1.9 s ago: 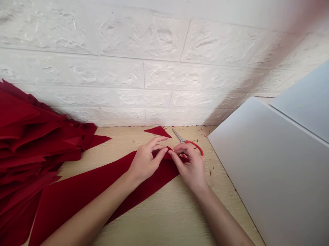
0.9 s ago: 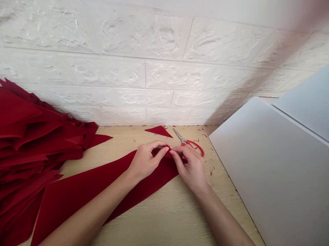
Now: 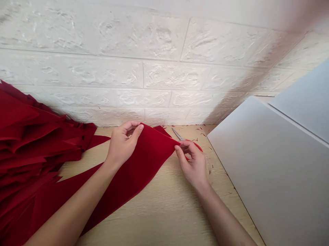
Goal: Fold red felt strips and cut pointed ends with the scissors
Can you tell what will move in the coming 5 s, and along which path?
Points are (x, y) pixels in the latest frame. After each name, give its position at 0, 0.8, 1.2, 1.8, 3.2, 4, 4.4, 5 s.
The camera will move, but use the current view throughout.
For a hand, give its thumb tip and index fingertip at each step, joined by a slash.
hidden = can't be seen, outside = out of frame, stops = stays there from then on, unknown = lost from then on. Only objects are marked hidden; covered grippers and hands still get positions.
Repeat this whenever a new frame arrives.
long red felt strip: (118, 179) (119, 180) (119, 180) (120, 181) (117, 181) (116, 188) (115, 192) (149, 179)
left hand: (143, 126)/(142, 129) (144, 126)/(144, 129) (145, 127)/(144, 132) (148, 129)/(147, 135) (146, 128)/(145, 133) (149, 129)/(150, 133) (155, 133)/(156, 138) (124, 162)/(108, 166)
right hand: (176, 146)/(175, 145) (180, 144)/(175, 148) (182, 142)/(178, 151) (173, 145)/(173, 149) (174, 143)/(181, 157) (183, 135)/(180, 134) (154, 135)/(165, 147) (202, 138)/(203, 152)

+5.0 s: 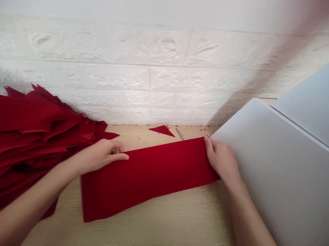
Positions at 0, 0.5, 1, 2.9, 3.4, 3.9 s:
long red felt strip: (152, 172) (137, 183) (137, 173) (142, 172) (111, 179) (135, 182)
right hand: (204, 138)/(204, 152) (194, 148)/(194, 155) (192, 144)/(194, 148) (194, 146)/(194, 149) (182, 151)/(182, 158) (180, 153)/(183, 158)

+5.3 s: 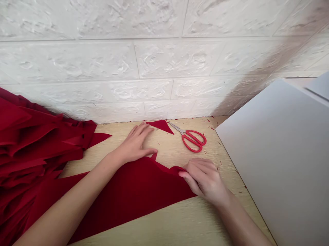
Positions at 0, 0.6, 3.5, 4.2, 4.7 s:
long red felt strip: (123, 195) (125, 196) (137, 182) (129, 184) (128, 184)
right hand: (181, 169)/(193, 184) (188, 173)/(193, 185) (188, 150)/(190, 153) (188, 151)/(192, 153) (188, 149)/(192, 151)

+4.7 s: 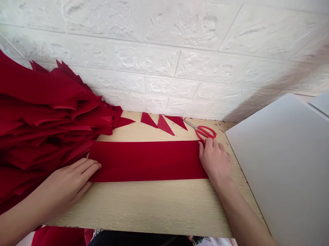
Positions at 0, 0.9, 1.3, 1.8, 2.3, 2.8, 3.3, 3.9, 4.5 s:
long red felt strip: (150, 161) (148, 153) stops
left hand: (86, 175)/(98, 168) (89, 166)/(103, 161) unknown
right hand: (202, 142)/(204, 145) (202, 163)/(192, 158) (198, 150)/(200, 153) (201, 147)/(202, 153) (199, 147)/(201, 151) (200, 146)/(201, 147) (200, 147)/(201, 149) (200, 144)/(200, 147) (200, 144)/(200, 146)

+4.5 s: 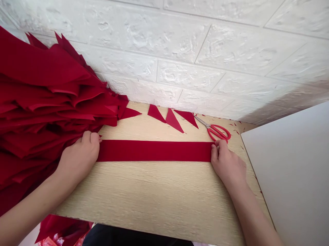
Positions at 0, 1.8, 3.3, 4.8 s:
long red felt strip: (155, 151) (151, 152) (158, 158) (157, 159)
right hand: (214, 146)/(213, 147) (214, 147)/(214, 148) (216, 152)/(219, 156) (216, 152)/(219, 155)

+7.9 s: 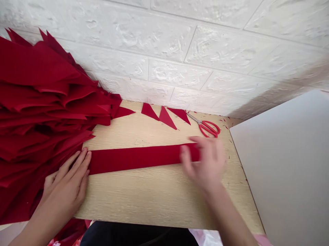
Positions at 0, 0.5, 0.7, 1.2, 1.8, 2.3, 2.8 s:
long red felt strip: (144, 157) (149, 156) (146, 158) (146, 157) (140, 156) (152, 155) (155, 134)
left hand: (85, 172)/(90, 150) (85, 176)/(90, 150) (88, 174)/(91, 150) (87, 176)/(91, 153) (185, 149)/(184, 141) (186, 148)/(184, 150) (180, 136)/(188, 126)
right hand: (183, 144)/(184, 137) (96, 178)/(111, 146) (160, 156)/(164, 137) (195, 152)/(196, 135) (194, 153)/(196, 135) (227, 147)/(224, 133) (212, 148)/(211, 150)

